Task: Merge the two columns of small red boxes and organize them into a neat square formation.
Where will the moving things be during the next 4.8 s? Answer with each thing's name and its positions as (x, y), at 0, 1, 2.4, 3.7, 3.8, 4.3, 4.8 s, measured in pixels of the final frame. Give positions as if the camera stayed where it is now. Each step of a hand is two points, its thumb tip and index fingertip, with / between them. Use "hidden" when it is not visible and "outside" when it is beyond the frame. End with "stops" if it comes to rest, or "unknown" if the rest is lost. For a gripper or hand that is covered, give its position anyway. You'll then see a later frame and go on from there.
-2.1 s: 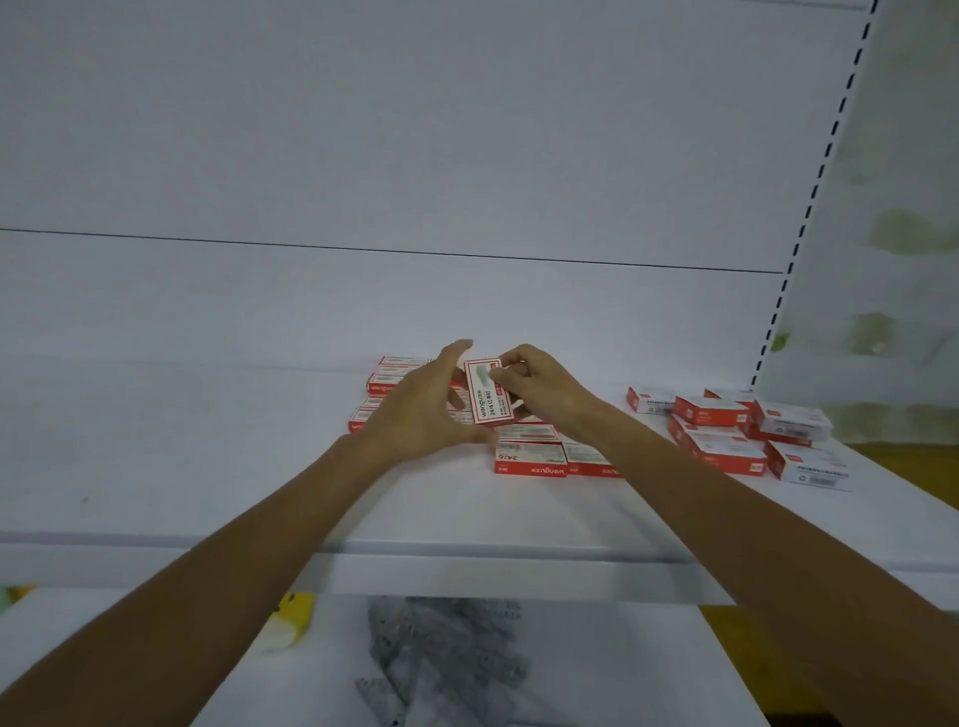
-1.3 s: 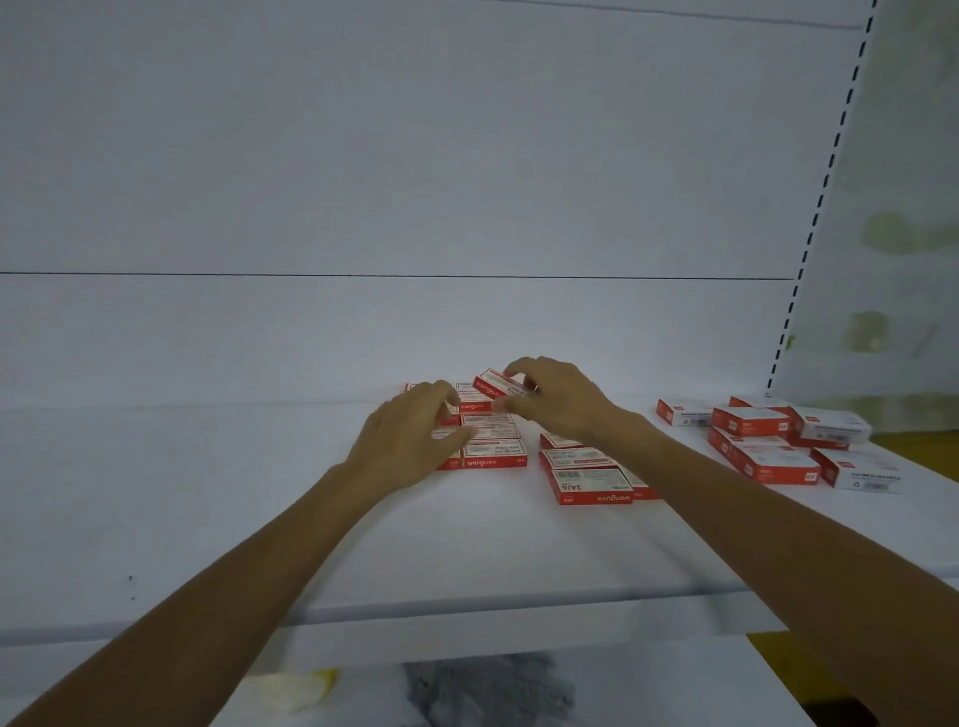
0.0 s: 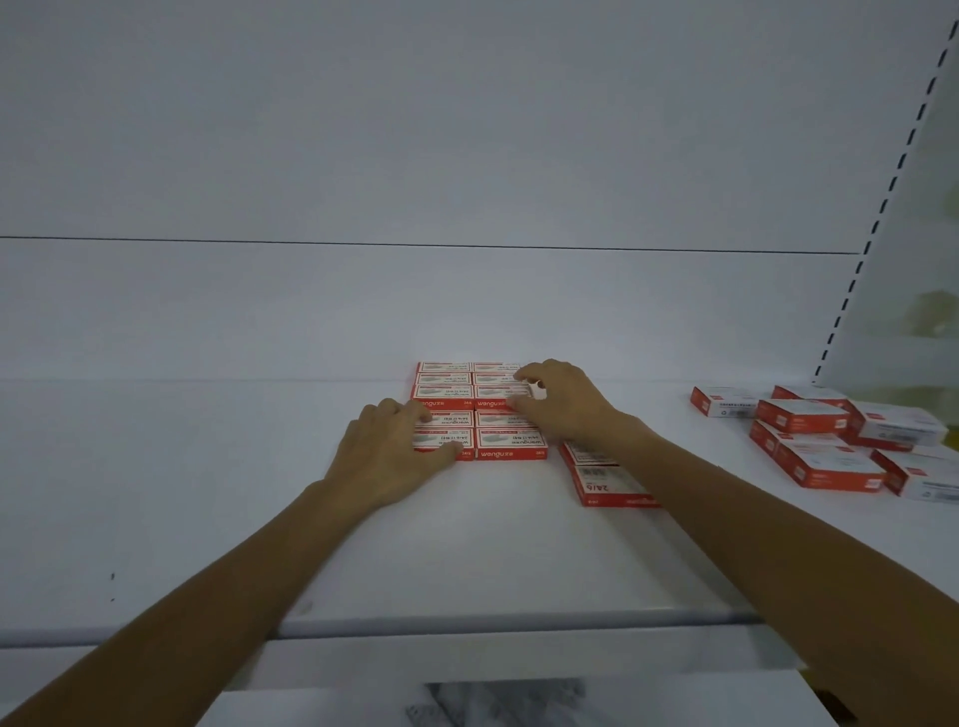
flat red and white staple box: hidden (613, 426) (461, 403) (442, 411) stops
flat red and white staple box: (584, 456) (584, 456) (584, 456) (629, 467) (634, 466) (646, 450) (643, 451)
left hand: (460, 438)/(431, 406) (631, 455)/(621, 442) (389, 452)/(393, 442) (558, 484)/(556, 460) (594, 483)/(586, 458) (638, 467)/(602, 444) (635, 464)/(618, 451)
right hand: (505, 395)/(514, 375) (642, 431)/(635, 417) (474, 410)/(474, 385) (631, 448)/(625, 433) (653, 462)/(646, 448) (641, 442)/(631, 407) (642, 450)/(601, 429)

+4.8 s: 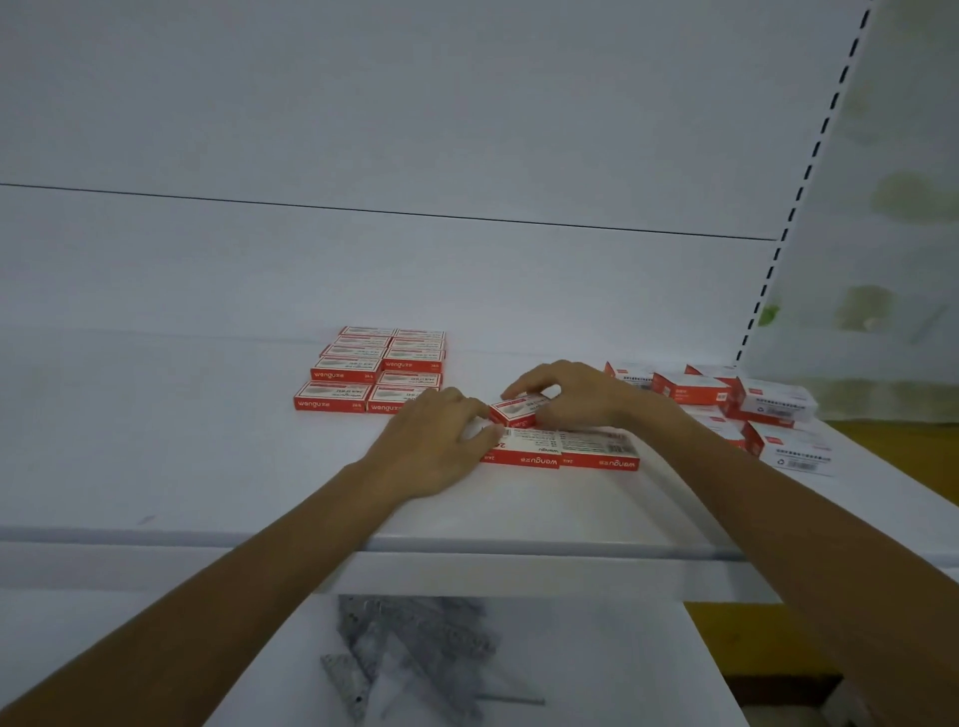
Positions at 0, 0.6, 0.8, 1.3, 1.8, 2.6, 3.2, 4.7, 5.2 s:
flat red and white staple box: (518, 409) (419, 374) (393, 383) (397, 384) (402, 383) (406, 374) stops
flat red and white staple box: (524, 447) (524, 447) (524, 447) (524, 447) (524, 447) (524, 447) (524, 447) (447, 413) (347, 417)
left hand: (504, 418)/(500, 410) (361, 424)/(370, 421) (350, 425)/(363, 411) (348, 415)/(360, 402) (335, 406)/(332, 394) (336, 408)/(330, 397) (378, 429)/(388, 423) (409, 402)/(418, 394) (328, 357)/(335, 344)
right hand: (529, 413)/(496, 392) (427, 381)/(432, 355) (402, 390)/(406, 362) (409, 391)/(406, 372) (416, 384)/(409, 371) (411, 379)/(419, 365) (467, 395)/(475, 397) (439, 443)/(434, 387) (336, 421)/(324, 356)

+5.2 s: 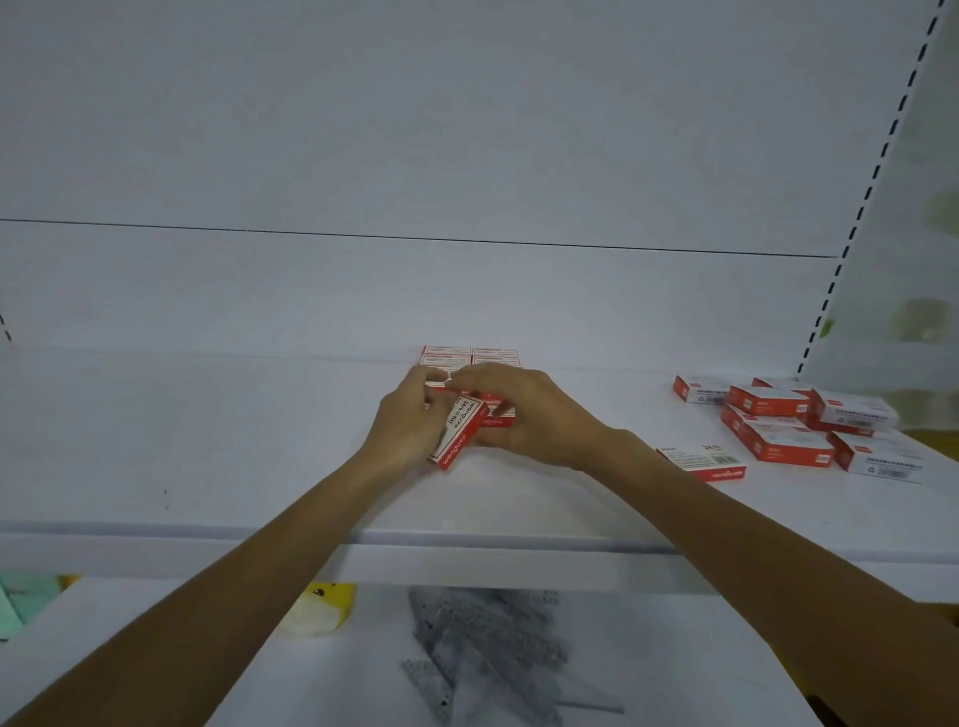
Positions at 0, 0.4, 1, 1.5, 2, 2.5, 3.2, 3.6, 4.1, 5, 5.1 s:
flat red and white staple box: (458, 430) (439, 424) (450, 405) (444, 402) (430, 400) stops
flat red and white staple box: (704, 463) (704, 463) (704, 463) (704, 463) (704, 463) (693, 457) (638, 413) (627, 401) (587, 427) (537, 406) (531, 406)
left hand: (449, 376)/(447, 364) (400, 403)/(411, 404) (412, 431)/(411, 418) (415, 432)/(414, 418) (558, 445)/(558, 436) (657, 442)/(642, 418) (615, 424)/(603, 383) (640, 425)/(589, 403) (574, 392)/(567, 383) (504, 393)/(517, 393) (499, 393)/(513, 396)
right hand: (460, 434)/(445, 376) (429, 441)/(424, 390) (432, 409)/(448, 388) (434, 405)/(446, 385) (583, 406)/(584, 390) (667, 434)/(665, 423) (632, 446)/(617, 398) (624, 411)/(613, 374) (576, 409)/(572, 378) (529, 426)/(522, 387) (524, 426)/(517, 386)

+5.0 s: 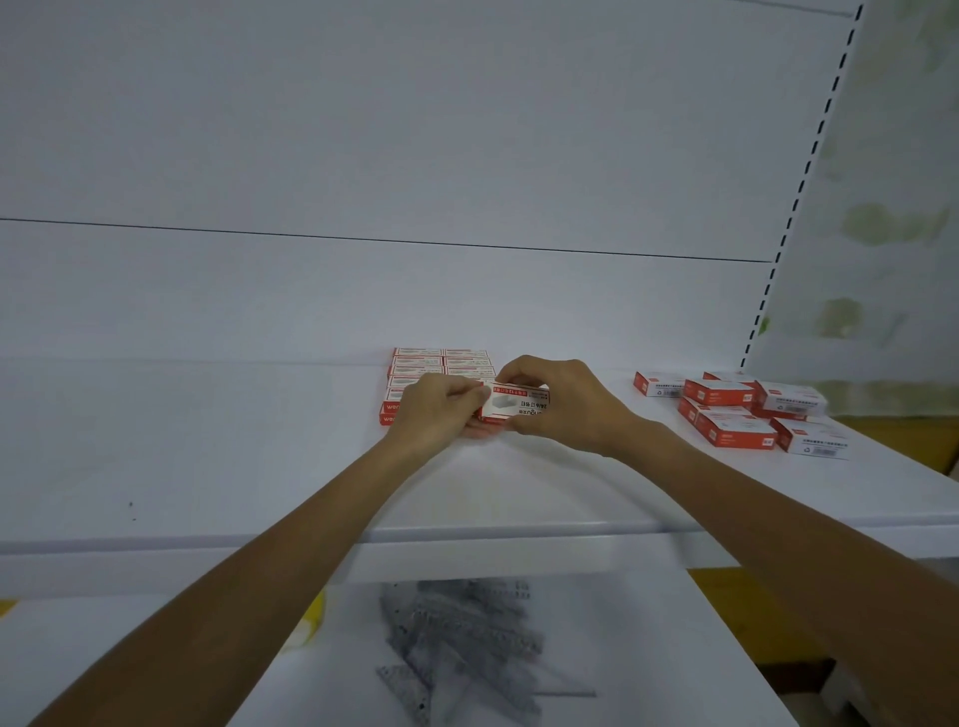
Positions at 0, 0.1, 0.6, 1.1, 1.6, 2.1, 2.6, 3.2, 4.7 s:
flat red and white staple box: (514, 402) (508, 402) (491, 410) (487, 411) (480, 405) stops
white and orange paper clip box: (728, 376) (728, 376) (728, 376) (728, 376) (728, 376) (728, 376) (728, 376) (738, 377) (684, 376)
left hand: (481, 391)/(493, 391) (476, 391)/(490, 393) (453, 395)/(458, 416) (460, 391)/(482, 400) (463, 451)/(460, 434) (469, 448)/(466, 428) (626, 412)/(624, 407) (671, 388)/(655, 362) (644, 380)/(618, 358)
right hand: (506, 422)/(498, 384) (502, 421)/(493, 384) (478, 426)/(476, 386) (472, 421)/(472, 400) (475, 412)/(478, 396) (479, 393)/(481, 400) (627, 363)/(612, 344) (728, 365)/(712, 355) (693, 384)/(678, 356)

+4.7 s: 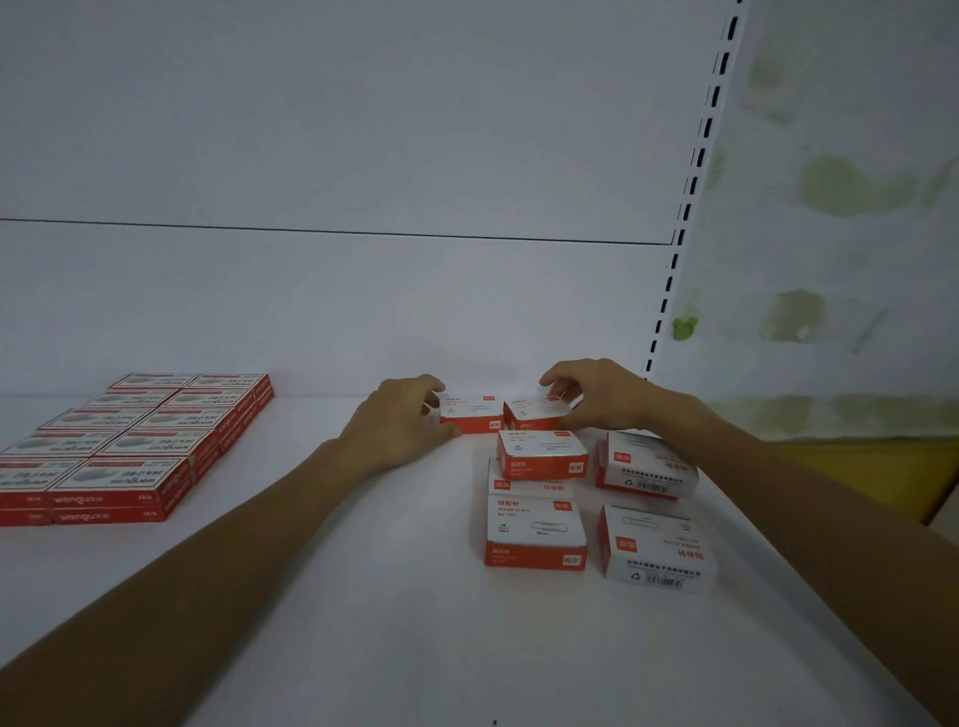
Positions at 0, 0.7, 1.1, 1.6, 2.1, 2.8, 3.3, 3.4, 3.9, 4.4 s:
white and orange paper clip box: (470, 414) (472, 398) (470, 396) stops
white and orange paper clip box: (536, 412) (523, 397) stops
white and orange paper clip box: (541, 453) (541, 453) (541, 453) (537, 453) (543, 455) (511, 382) (490, 390) (486, 410) (464, 416) (465, 417)
left hand: (465, 421)/(446, 385) (473, 405)/(448, 387) (479, 402)/(446, 373) (524, 477)/(513, 438) (523, 483)/(505, 458) (544, 506)/(513, 446) (531, 496)/(509, 446) (497, 469)/(478, 436) (475, 466)/(458, 442) (618, 453)/(618, 423)
right hand: (544, 425)/(538, 380) (529, 408)/(537, 386) (533, 392)/(542, 374) (537, 474)/(524, 435) (548, 474)/(530, 424) (509, 406)/(512, 339) (490, 403)/(499, 358) (489, 421)/(493, 383) (470, 423)/(488, 393) (664, 451)/(649, 441)

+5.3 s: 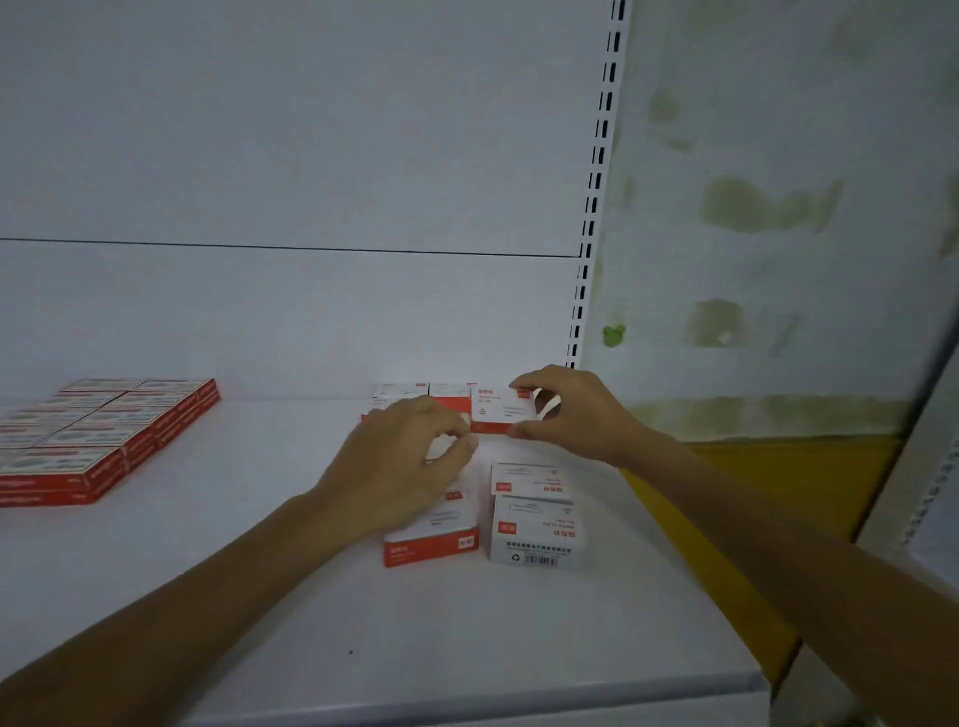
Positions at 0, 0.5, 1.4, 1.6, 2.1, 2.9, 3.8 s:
white and orange paper clip box: (502, 409) (463, 429) (453, 413) (448, 413) (429, 409) hidden hidden
white and orange paper clip box: (433, 473) (433, 473) (433, 473) (433, 473) (393, 478) (385, 465) (390, 434)
left hand: (479, 423)/(477, 421) (383, 462)/(381, 442) (394, 459)/(386, 432) (383, 471)/(386, 441) (346, 500)/(363, 467) (335, 523)/(368, 470) (345, 515)/(368, 476)
right hand: (506, 428)/(507, 380) (465, 436)/(464, 399) (457, 421)/(472, 398) (459, 429)/(463, 408) (363, 479)/(401, 449) (377, 486)/(391, 422) (397, 447)/(409, 417)

